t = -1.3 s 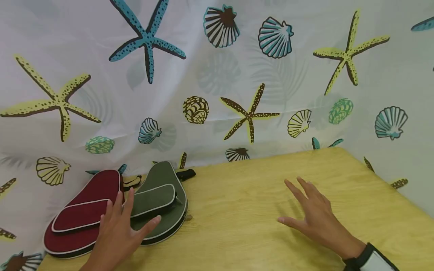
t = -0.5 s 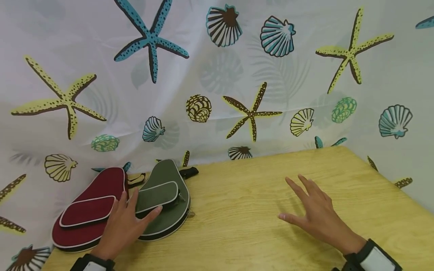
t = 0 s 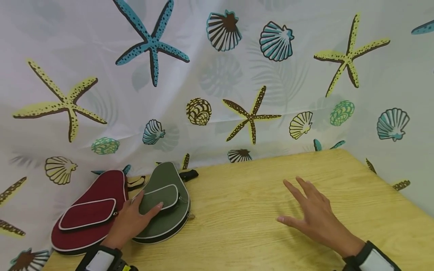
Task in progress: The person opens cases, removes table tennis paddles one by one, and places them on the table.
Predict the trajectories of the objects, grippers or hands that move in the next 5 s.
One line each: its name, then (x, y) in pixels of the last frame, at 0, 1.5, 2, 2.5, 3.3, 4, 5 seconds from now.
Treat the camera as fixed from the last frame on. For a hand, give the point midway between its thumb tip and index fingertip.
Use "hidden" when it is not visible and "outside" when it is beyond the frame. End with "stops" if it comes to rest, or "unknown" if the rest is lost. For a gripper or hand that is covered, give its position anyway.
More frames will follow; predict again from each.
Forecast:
green paddle case: (161, 205) (200, 200) (217, 197) (226, 196) (231, 199) (235, 203) (237, 205)
left hand: (157, 194) (195, 191) (214, 188) (223, 187) (223, 187) (212, 189) (216, 209)
right hand: (279, 195) (224, 201) (223, 197) (232, 195) (237, 198) (234, 213) (230, 223)

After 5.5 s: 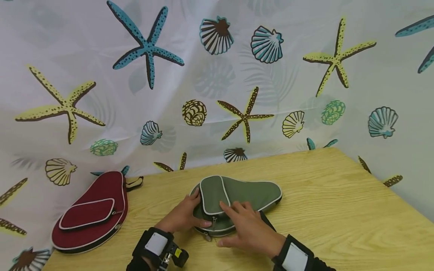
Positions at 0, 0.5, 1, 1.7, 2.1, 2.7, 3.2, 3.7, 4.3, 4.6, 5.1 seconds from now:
green paddle case: (232, 200) (230, 200) (229, 199) (228, 200) (227, 200) (227, 204) (227, 205) (227, 206) stops
left hand: (210, 202) (209, 229) (204, 231) (199, 232) (196, 230) stops
right hand: (219, 218) (217, 204) (208, 192) (212, 194) (215, 197) (225, 203) (224, 202) (225, 203) stops

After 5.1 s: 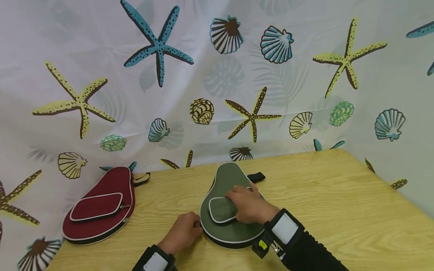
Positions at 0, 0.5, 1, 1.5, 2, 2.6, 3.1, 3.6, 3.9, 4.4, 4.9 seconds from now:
green paddle case: (233, 207) (233, 207) (232, 207) (231, 209) (230, 210) (229, 211) (229, 210) (230, 206) (231, 205) (228, 201) (224, 200)
left hand: (201, 228) (201, 228) (201, 228) (201, 229) (201, 227) (201, 228) (203, 227) (215, 232) (211, 195) (211, 195) (209, 200)
right hand: (234, 202) (226, 206) (226, 204) (229, 205) (231, 207) (233, 209) (216, 219) (231, 217) (234, 217) (238, 213) (243, 202)

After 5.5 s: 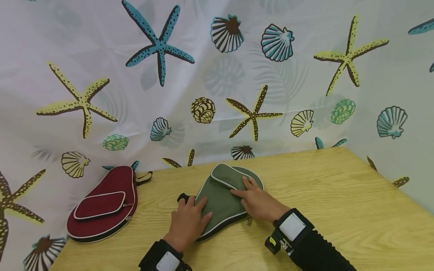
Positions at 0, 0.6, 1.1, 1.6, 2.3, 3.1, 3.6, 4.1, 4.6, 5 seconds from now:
green paddle case: (222, 199) (221, 204) (222, 204) (223, 202) (223, 201) (229, 202) (235, 202) (237, 201) (242, 201) (244, 200)
left hand: (210, 204) (220, 213) (228, 222) (234, 222) (236, 220) (234, 220) (236, 221) (230, 223) (225, 218) (208, 207)
right hand: (238, 193) (236, 190) (232, 186) (245, 182) (243, 199) (248, 239) (247, 235) (244, 185) (246, 187) (246, 194)

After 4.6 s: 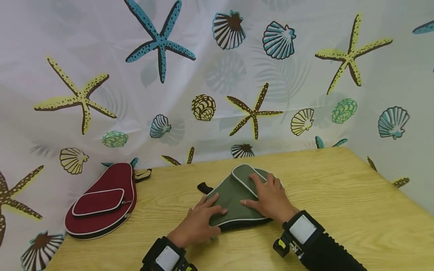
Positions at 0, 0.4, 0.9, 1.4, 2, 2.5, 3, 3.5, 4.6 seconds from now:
left hand: (225, 216) (208, 205) (204, 220) (197, 220) (195, 220) (210, 233) (220, 238) (223, 242) (223, 238)
right hand: (246, 186) (246, 192) (246, 190) (248, 187) (248, 185) (238, 187) (227, 194) (227, 195) (228, 198)

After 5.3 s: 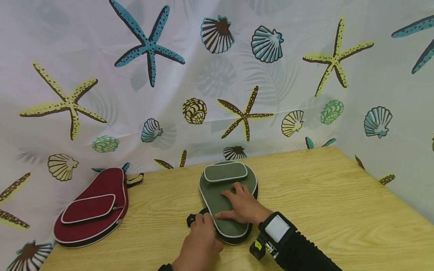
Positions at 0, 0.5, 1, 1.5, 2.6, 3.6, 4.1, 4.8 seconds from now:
green paddle case: (229, 199) (228, 197) (228, 196) (221, 199) (200, 203) (200, 208) stops
red table tennis paddle: hidden hidden hidden (230, 189) (225, 189) (230, 189) (258, 179) (282, 182)
left hand: (218, 228) (242, 217) (236, 207) (217, 195) (193, 210) (199, 218) stops
right hand: (221, 200) (230, 192) (248, 171) (236, 184) (223, 202) (231, 200) (260, 191) (283, 192)

